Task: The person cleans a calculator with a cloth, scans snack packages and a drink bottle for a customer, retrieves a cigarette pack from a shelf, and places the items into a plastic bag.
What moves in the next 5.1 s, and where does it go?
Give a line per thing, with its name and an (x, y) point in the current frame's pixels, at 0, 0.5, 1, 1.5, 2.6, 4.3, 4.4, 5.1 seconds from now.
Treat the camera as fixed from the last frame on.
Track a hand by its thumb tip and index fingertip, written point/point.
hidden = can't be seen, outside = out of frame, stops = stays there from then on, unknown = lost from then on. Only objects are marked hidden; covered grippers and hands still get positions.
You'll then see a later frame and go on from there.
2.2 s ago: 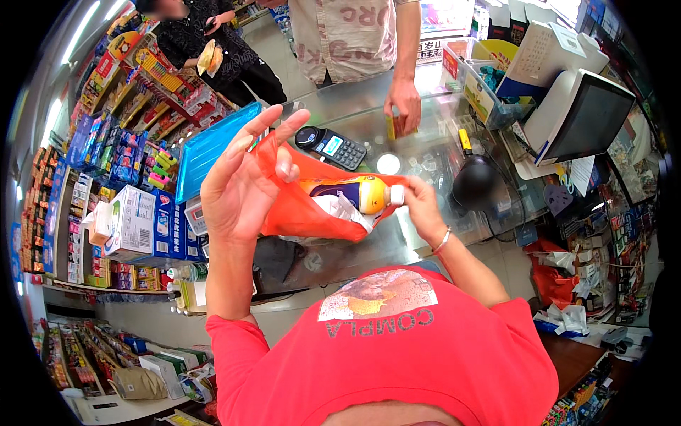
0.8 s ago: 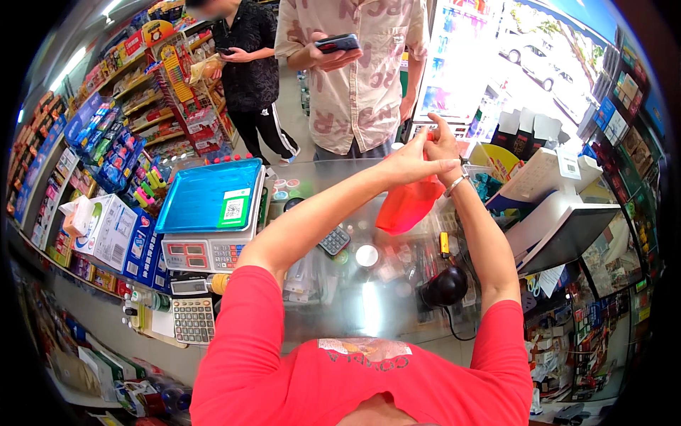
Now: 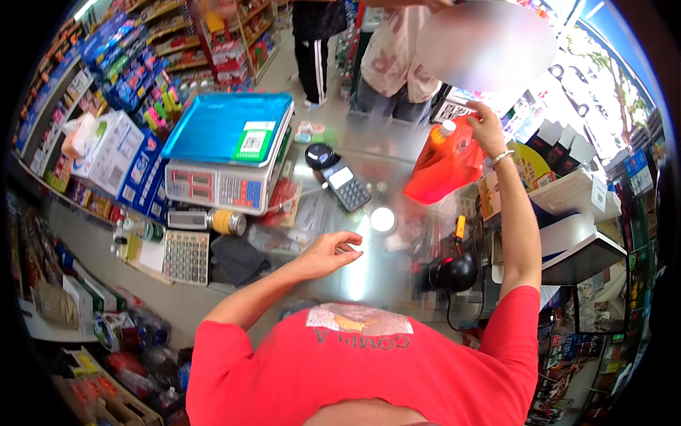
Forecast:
red plastic bag with drink bottle and snacks: (447, 163) (447, 163) (448, 160) (444, 159) (531, 126) (531, 126) (531, 126) hidden
small jar with tan sleeve and metal lid: (227, 222) (227, 222) (226, 223) (248, 232) (261, 235) (245, 225) stops
left hand: (357, 257)/(361, 242) (320, 269)/(318, 255) (241, 229)/(206, 211) (263, 246)/(241, 217) (274, 248)/(255, 219) (257, 228)/(235, 203) (257, 228)/(234, 203) (330, 281)/(325, 252)
right hand: (470, 115)/(468, 100) (470, 116)/(469, 102) (474, 124)/(465, 94) (467, 118)/(460, 99) (393, 269)/(394, 247) (374, 283)/(375, 273) (374, 283)/(375, 273) (362, 282)/(373, 262)

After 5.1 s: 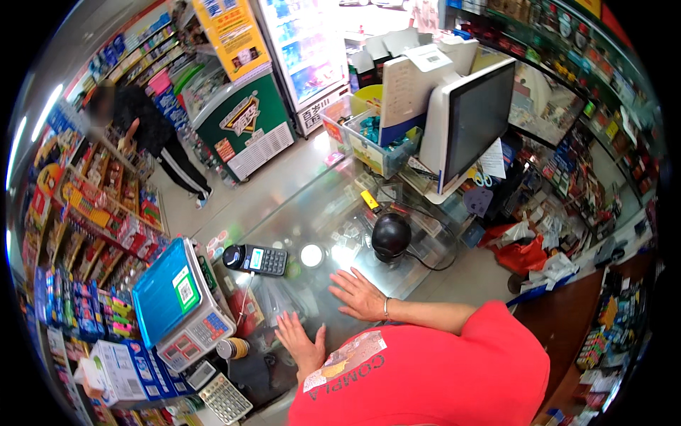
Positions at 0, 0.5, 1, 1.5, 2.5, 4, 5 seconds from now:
left hand: (322, 329)/(297, 314) (321, 325)/(293, 310) (336, 311)/(311, 292) (339, 314)/(317, 296) (343, 308)/(312, 294) (343, 307)/(320, 295) (339, 308)/(319, 297)

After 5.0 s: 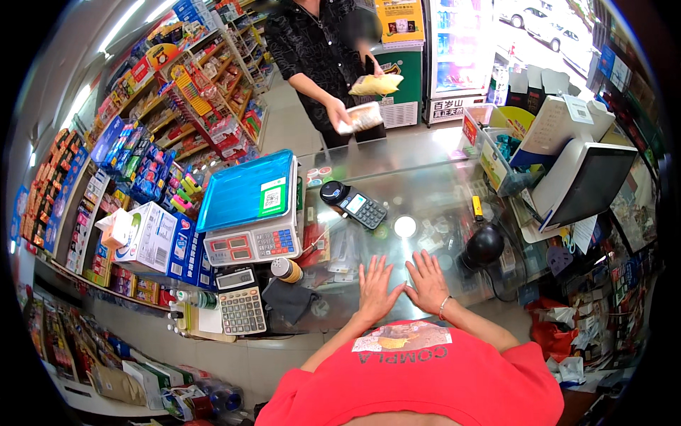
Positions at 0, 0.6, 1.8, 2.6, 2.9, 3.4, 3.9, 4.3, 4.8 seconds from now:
white and orange snack package: (360, 117) (360, 117) (419, 191) (395, 181) (381, 188) (348, 193) (346, 236) (353, 247) (342, 253)
black round barcode scanner: (484, 245) (484, 245) (484, 245) (485, 243) (485, 243) (486, 243) (486, 242) (483, 243) (483, 268)
left hand: (402, 285)/(391, 266) (390, 280)/(383, 263) (394, 219)/(396, 186) (382, 151)/(380, 158) (358, 152)/(361, 157) (311, 177)/(326, 166) (307, 204)/(324, 197) (320, 213)/(332, 207) (315, 222)/(327, 219)
right hand: (405, 288)/(410, 263) (417, 290)/(418, 273) (476, 266)/(497, 225) (474, 262)/(498, 225) (471, 264)/(501, 225) (473, 260)/(501, 224) (476, 263)/(496, 216) (471, 269)/(488, 216) (467, 292)/(485, 240)

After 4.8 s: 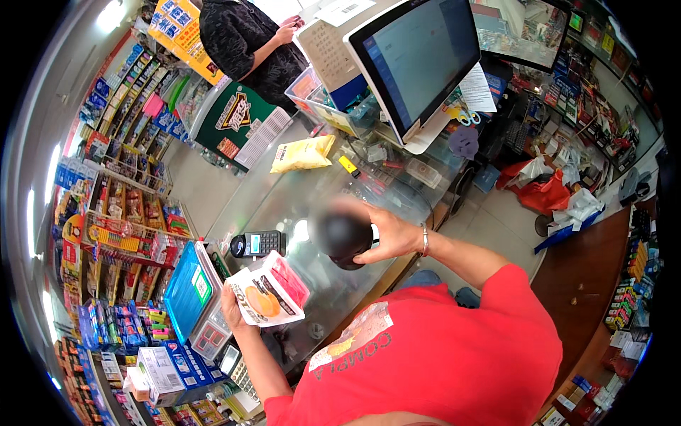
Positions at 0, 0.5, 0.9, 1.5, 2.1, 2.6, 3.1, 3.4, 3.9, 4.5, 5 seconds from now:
white and orange snack package: (267, 292) (259, 292) (267, 289) (282, 262) (287, 222) (309, 228) (314, 240) stops
yellow snack bag: (303, 154) (303, 154) (303, 154) (303, 154) (303, 154) (303, 154) (303, 154) (299, 157) (244, 158) (244, 217) (257, 238)
black round barcode scanner: (345, 235) (360, 222) (364, 222) (371, 220) (371, 220) (371, 220) (358, 224) (358, 224) (363, 223) (350, 229) (318, 239)
left hand: (229, 286)/(236, 277) (220, 293)/(223, 286) (231, 284)/(236, 290) (255, 257)/(254, 262) (266, 225)/(263, 225) (325, 255)/(323, 251) (308, 207)/(300, 196) (324, 171)/(326, 152) (199, 165)/(204, 157) (199, 200)/(208, 194) (227, 206)/(226, 211)
right hand: (359, 260)/(334, 208) (363, 249)/(352, 199) (370, 250)/(361, 206) (396, 136)/(415, 101) (386, 130)/(403, 96) (387, 196)/(396, 161) (368, 251)/(359, 207) (368, 252)/(359, 209) (370, 250)/(360, 206) (363, 246)/(353, 199) (333, 255)/(318, 206)

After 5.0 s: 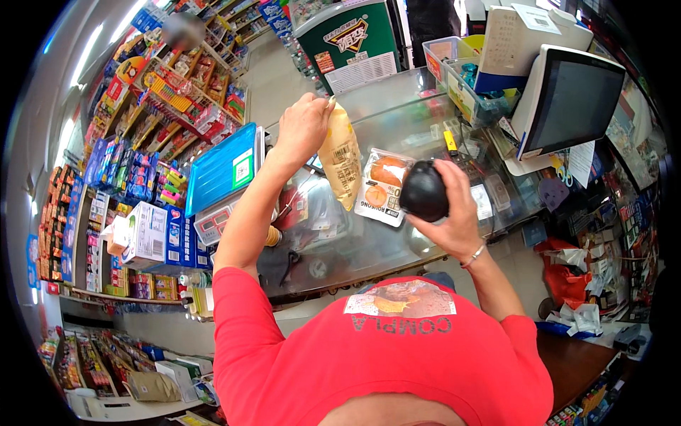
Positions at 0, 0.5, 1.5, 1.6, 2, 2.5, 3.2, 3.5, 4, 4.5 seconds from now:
yellow snack bag: (340, 153) (342, 145) (312, 115) (315, 110) (325, 106) (337, 100) (374, 132) (371, 141) (384, 143) (387, 141)
black round barcode scanner: (425, 192) (437, 192) (463, 198) stops
left hand: (333, 106)/(326, 111) (315, 105)/(315, 108) (263, 78)/(279, 74) (265, 75)/(279, 72) (270, 79)/(281, 79) (279, 80)/(292, 82) (345, 107)/(351, 120) (352, 135)/(355, 132) (367, 151)/(369, 136) (363, 184)/(342, 163)
right hand: (414, 213)/(437, 162) (420, 214)/(453, 164) (447, 216)/(475, 180) (447, 216)/(475, 180) (449, 218)/(477, 181) stops

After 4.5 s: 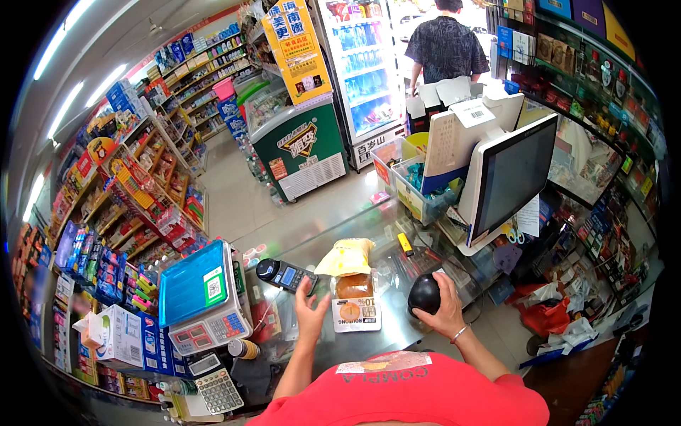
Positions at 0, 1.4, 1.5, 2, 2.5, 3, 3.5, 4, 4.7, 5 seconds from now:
black round barcode scanner: (426, 295) (431, 287) (432, 281) stops
empty red plastic bag: hidden hidden hidden hidden hidden hidden hidden (534, 348) (460, 344) (392, 372)
left hand: (331, 297)/(308, 279) (373, 328)/(341, 303) (373, 327)/(340, 303) (367, 326)/(339, 305) (350, 325)/(328, 305) (392, 359)/(396, 336) (424, 334)/(424, 304) (450, 331)/(456, 304) (433, 370)/(442, 345) (368, 371)/(375, 357)
right hand: (418, 311)/(436, 275) (427, 297)/(444, 261) (429, 290)/(446, 254) (395, 302)/(393, 279) (363, 314)/(363, 300) (498, 362)/(497, 367) (525, 344)/(525, 345) (513, 350)/(513, 352) (437, 360)/(442, 365) (381, 368)/(385, 349)

